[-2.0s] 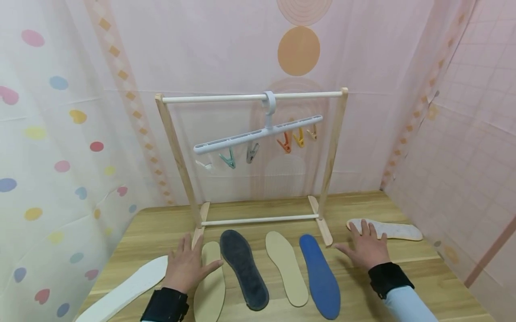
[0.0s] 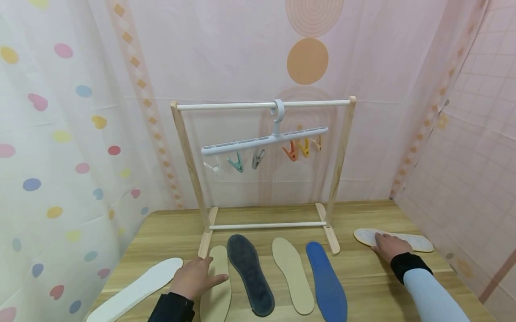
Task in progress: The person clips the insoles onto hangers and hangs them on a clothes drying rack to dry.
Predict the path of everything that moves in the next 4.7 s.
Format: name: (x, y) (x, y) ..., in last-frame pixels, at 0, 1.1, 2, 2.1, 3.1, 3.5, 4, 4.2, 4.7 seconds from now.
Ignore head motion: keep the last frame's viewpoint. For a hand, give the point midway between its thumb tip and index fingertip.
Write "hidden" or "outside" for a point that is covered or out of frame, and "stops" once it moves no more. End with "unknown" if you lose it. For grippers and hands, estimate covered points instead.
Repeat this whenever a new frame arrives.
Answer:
orange insole with white top: (397, 239) (399, 238) (396, 235) (396, 235) (363, 214) (357, 213) (352, 213) (348, 214) (336, 220)
left hand: (208, 268) (210, 270) (211, 270) (212, 270) (213, 266) (214, 264) (215, 262) stops
right hand: (362, 244) (371, 238) (373, 228) (372, 228) (357, 217) (352, 216) (345, 215) (341, 215) (330, 220)

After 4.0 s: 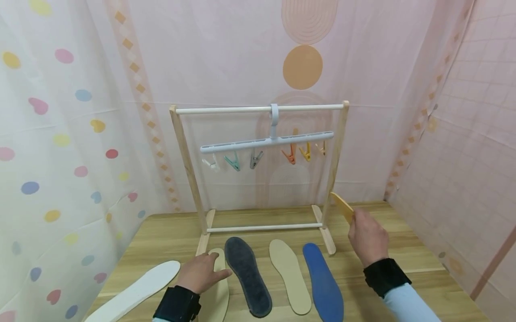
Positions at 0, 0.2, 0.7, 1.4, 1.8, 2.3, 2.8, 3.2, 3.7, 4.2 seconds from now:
orange insole with white top: (347, 213) (344, 214) (331, 220) (319, 236) (311, 241) (304, 242) (296, 243) (293, 243) (289, 243) (283, 244)
left hand: (214, 264) (215, 264) (216, 262) (217, 256) (217, 246) (211, 229) (205, 211) (200, 192) (203, 173) (207, 169)
right hand: (341, 215) (337, 215) (326, 220) (311, 225) (305, 229) (296, 230) (290, 232) (286, 232) (283, 232) (277, 233)

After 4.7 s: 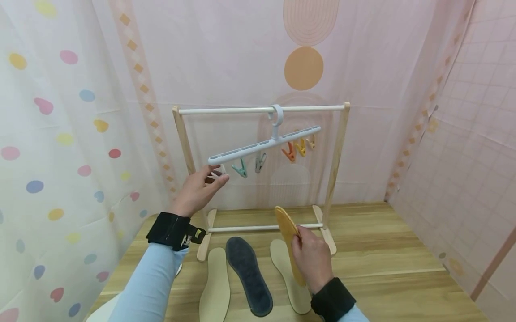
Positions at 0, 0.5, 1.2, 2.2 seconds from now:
orange insole with white top: (289, 243) (285, 243) (273, 239) (267, 235)
right hand: (283, 231) (279, 231) (266, 226) (258, 221)

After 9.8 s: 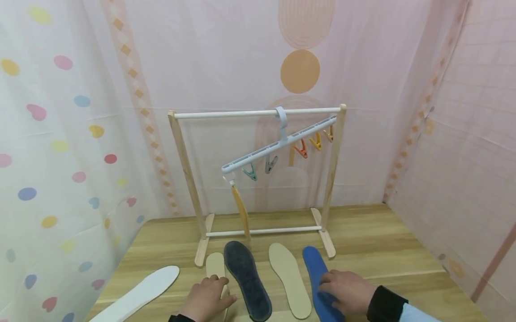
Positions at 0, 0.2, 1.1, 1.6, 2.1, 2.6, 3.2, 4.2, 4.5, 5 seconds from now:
blue insole with grey underside: (321, 284) (321, 284) (322, 284) (322, 284) (322, 284) (324, 284) (324, 283) (317, 273) (315, 267) (307, 258)
right hand: (312, 297) (311, 300) (312, 308) (312, 309) (313, 307) (313, 310) (316, 311) (307, 283) (302, 275) (297, 258)

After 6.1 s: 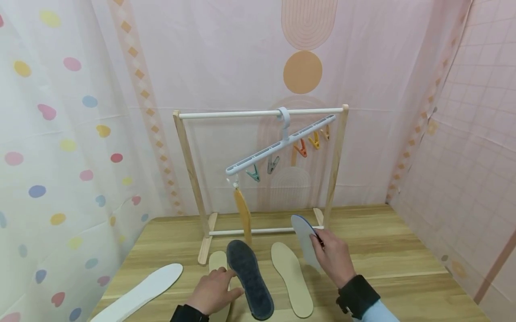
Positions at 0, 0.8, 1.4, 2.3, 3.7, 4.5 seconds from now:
blue insole with grey underside: (307, 241) (303, 242) (299, 242) (294, 240) (288, 236) (286, 235)
left hand: (228, 282) (229, 269) (230, 251) (241, 222) (255, 201) (246, 196)
right hand: (298, 234) (297, 233) (292, 232) (286, 228) (278, 224) (277, 224)

